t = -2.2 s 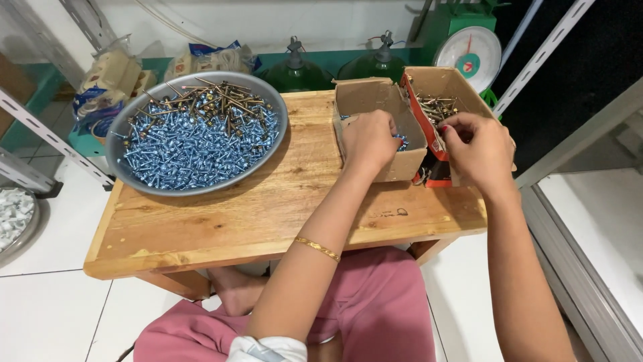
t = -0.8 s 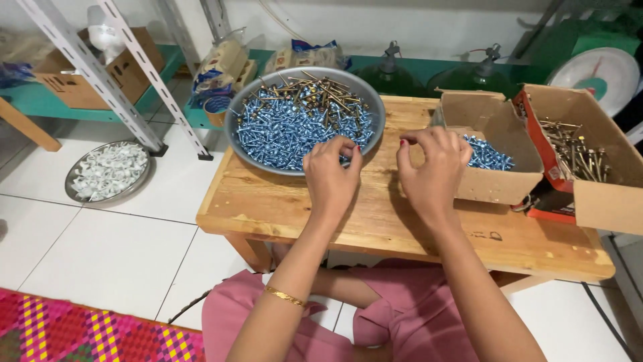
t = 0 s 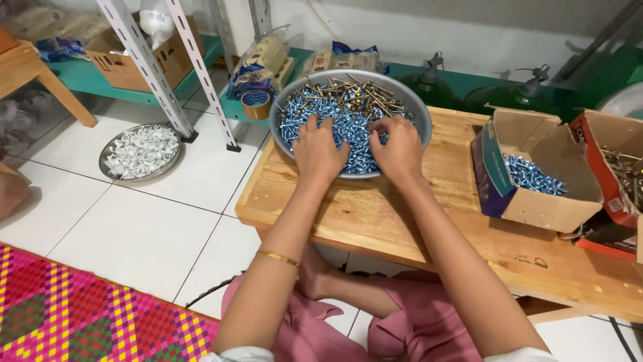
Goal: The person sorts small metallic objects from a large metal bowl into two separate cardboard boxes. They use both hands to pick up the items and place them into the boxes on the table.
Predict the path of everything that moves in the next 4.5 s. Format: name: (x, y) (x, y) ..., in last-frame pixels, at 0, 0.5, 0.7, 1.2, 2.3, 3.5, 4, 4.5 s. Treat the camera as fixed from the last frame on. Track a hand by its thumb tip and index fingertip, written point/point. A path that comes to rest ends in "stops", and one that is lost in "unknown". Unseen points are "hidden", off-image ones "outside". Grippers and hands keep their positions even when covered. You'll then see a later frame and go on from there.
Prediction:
long brass screw: hidden hidden hidden (380, 122) (368, 136) (367, 138) (375, 130) (481, 124)
small blue screw: hidden hidden hidden hidden (338, 140) (338, 140) (347, 131) (471, 137)
left hand: (343, 145)/(331, 122) (339, 143)/(341, 141) (337, 144)/(342, 142) (335, 141)/(341, 137) (340, 142)/(341, 139) (339, 142)/(340, 139) (345, 135)/(346, 132) (468, 141)/(467, 138)
right hand: (376, 135)/(374, 132) (376, 139)/(374, 131) (374, 139)/(372, 128) (377, 129)/(377, 122) (368, 157)/(372, 153) (369, 158)/(372, 155) (379, 150)/(381, 147) (483, 147)/(486, 147)

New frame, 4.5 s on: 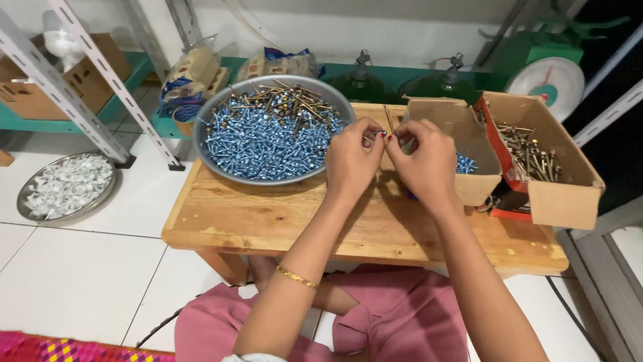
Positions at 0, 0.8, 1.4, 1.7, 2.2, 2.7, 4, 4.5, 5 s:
long brass screw: (389, 121) (520, 132) (522, 139) hidden hidden hidden hidden hidden hidden
small blue screw: (382, 134) hidden hidden (459, 143) (457, 141) hidden hidden hidden hidden
left hand: (380, 138)/(379, 135) (444, 134)/(445, 136) (436, 151)/(435, 152) (462, 144)/(445, 141) (457, 137)/(449, 141) (457, 136)/(458, 135) (256, 155)/(250, 132) (280, 160)/(268, 149) (278, 158)/(268, 149)
right hand: (393, 142)/(397, 141) (530, 149)/(529, 150) (534, 150)/(534, 148) (544, 153)/(533, 154) (558, 166)/(527, 159) (530, 145)/(525, 126) (319, 143)/(309, 143) (304, 144)/(291, 126) (305, 152)/(292, 134)

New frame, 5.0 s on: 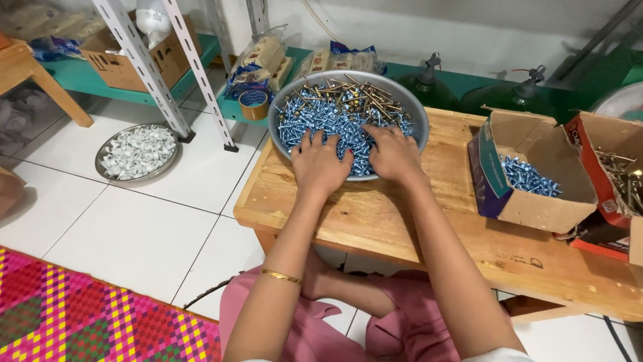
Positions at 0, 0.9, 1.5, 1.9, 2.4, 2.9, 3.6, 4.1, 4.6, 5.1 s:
long brass screw: hidden hidden hidden (354, 143) (362, 149) (357, 147) (417, 137) (528, 171) outside outside
small blue screw: hidden hidden hidden hidden hidden (343, 137) (386, 139) (500, 161) (576, 163) hidden
left hand: (349, 151)/(338, 140) (347, 153)/(339, 140) (346, 154)/(341, 142) (343, 146)/(340, 135) (336, 148)/(342, 146) (337, 142)/(339, 139) (385, 146)/(387, 141) (491, 169)/(493, 164) (560, 162)/(564, 159) (531, 162)/(533, 168)
right hand: (377, 148)/(365, 128) (374, 144)/(361, 139) (377, 144)/(362, 137) (374, 148)/(360, 145) (377, 147)/(370, 145) (371, 151)/(367, 149) (426, 156)/(425, 149) (532, 191)/(533, 180) outside outside

